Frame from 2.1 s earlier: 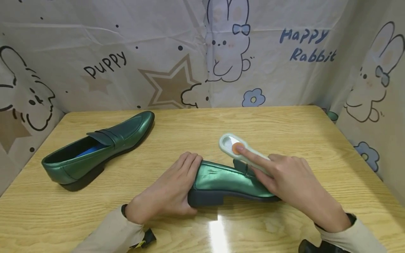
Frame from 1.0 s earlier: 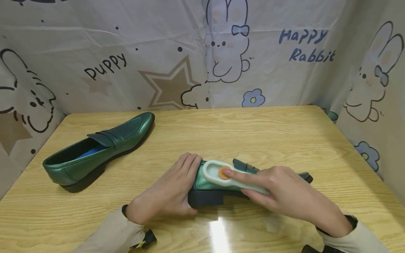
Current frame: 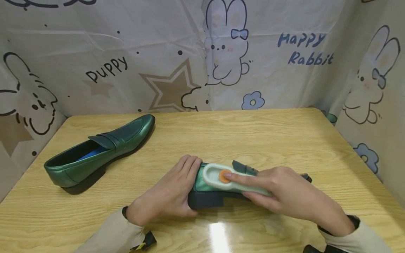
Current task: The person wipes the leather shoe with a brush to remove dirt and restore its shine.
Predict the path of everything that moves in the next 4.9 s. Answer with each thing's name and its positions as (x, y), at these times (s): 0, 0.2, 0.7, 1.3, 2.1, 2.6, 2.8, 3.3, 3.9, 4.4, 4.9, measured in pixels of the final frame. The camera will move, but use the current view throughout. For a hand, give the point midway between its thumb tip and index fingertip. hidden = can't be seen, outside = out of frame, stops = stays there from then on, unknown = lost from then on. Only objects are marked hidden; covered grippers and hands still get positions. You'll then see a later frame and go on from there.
pale green shoe brush with orange button: (233, 180) (230, 183) (238, 167) (229, 181) (242, 158) (228, 184) (233, 173) (234, 171) (228, 192) (232, 185) (235, 176)
green leather loafer: (241, 187) (242, 177) (239, 185) (242, 178) (239, 184) (241, 177) (240, 180) (238, 187) (242, 180) (242, 178) (239, 189)
right hand: (231, 182) (228, 185) (235, 169) (227, 183) (234, 163) (226, 187) (230, 176) (232, 173) (226, 193) (229, 189) (233, 179)

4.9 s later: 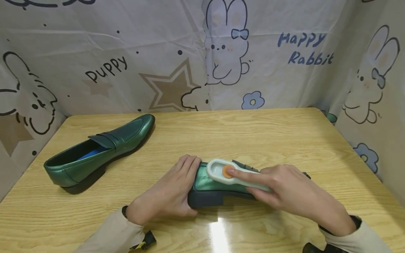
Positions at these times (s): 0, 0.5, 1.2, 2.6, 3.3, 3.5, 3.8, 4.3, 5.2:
pale green shoe brush with orange button: (235, 176) (235, 180) (234, 186) (238, 184) (240, 176) (235, 184) (234, 186) (238, 176) (242, 186)
green leather loafer: (239, 189) (241, 190) (242, 177) (242, 176) (240, 189) (242, 177) (241, 177) (240, 188) (248, 179)
left hand: (197, 183) (197, 184) (197, 184) (197, 184) (198, 183) (198, 183) (198, 183) (198, 182) (210, 186)
right hand: (233, 179) (232, 184) (231, 189) (235, 188) (237, 179) (232, 187) (230, 189) (236, 180) (240, 191)

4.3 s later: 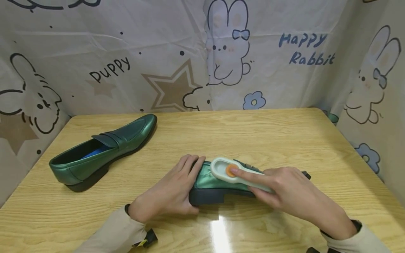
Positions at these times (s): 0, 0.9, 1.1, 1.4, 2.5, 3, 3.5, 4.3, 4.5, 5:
pale green shoe brush with orange button: (239, 175) (243, 184) (239, 196) (244, 187) (256, 189) (253, 196) (261, 193) (269, 190) (266, 199) (267, 201)
green leather loafer: (240, 187) (249, 178) (249, 182) (249, 179) (258, 181) (251, 180) (260, 181) (238, 183) (253, 177) (251, 179)
left hand: (200, 181) (211, 185) (211, 184) (211, 184) (211, 184) (211, 184) stops
right hand: (237, 179) (241, 189) (239, 197) (243, 190) (251, 195) (250, 202) (257, 198) (266, 195) (264, 202) (265, 205)

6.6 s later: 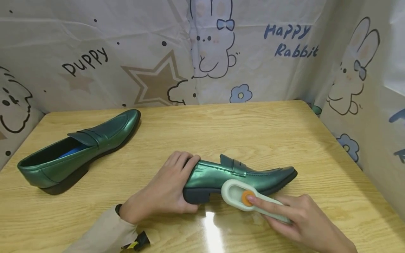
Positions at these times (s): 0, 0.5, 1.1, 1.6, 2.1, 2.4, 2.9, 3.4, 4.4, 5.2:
pale green shoe brush with orange button: (255, 201) (255, 204) (262, 191) (260, 198) (258, 200) (261, 194) (278, 176) (269, 185) (272, 188) (273, 187)
right hand: (254, 204) (252, 206) (259, 198) (257, 203) (256, 204) (258, 198) (273, 183) (266, 190) stops

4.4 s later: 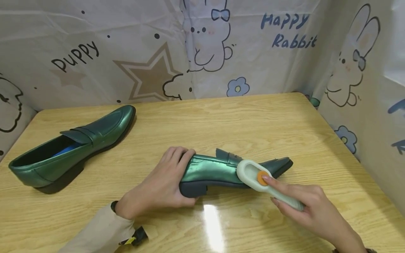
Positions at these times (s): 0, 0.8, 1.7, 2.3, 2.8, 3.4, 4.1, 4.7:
pale green shoe brush with orange button: (268, 183) (270, 182) (279, 176) (296, 162) (284, 178) (305, 163) (291, 157) (271, 155)
green leather loafer: (231, 173) (231, 172) (231, 171) (231, 171) (231, 171) (231, 171) (211, 160) (209, 166)
left hand: (193, 173) (193, 172) (193, 172) (193, 172) (193, 172) (193, 172) (173, 161) (179, 167)
right hand: (263, 187) (265, 185) (274, 179) (289, 169) (279, 180) (297, 167) (284, 160) (264, 157)

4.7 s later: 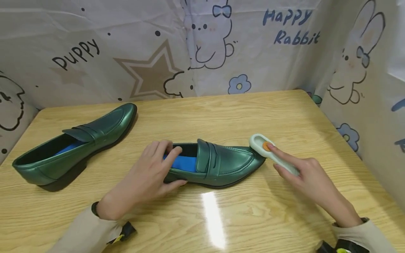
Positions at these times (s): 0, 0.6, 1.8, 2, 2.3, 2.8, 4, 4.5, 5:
pale green shoe brush with orange button: (273, 153) (271, 152) (259, 177) (261, 172) (269, 155) (256, 177) (254, 170) (258, 155) (248, 167)
right hand: (266, 155) (265, 155) (256, 178) (257, 174) (263, 160) (252, 179) (250, 173) (253, 159) (244, 169)

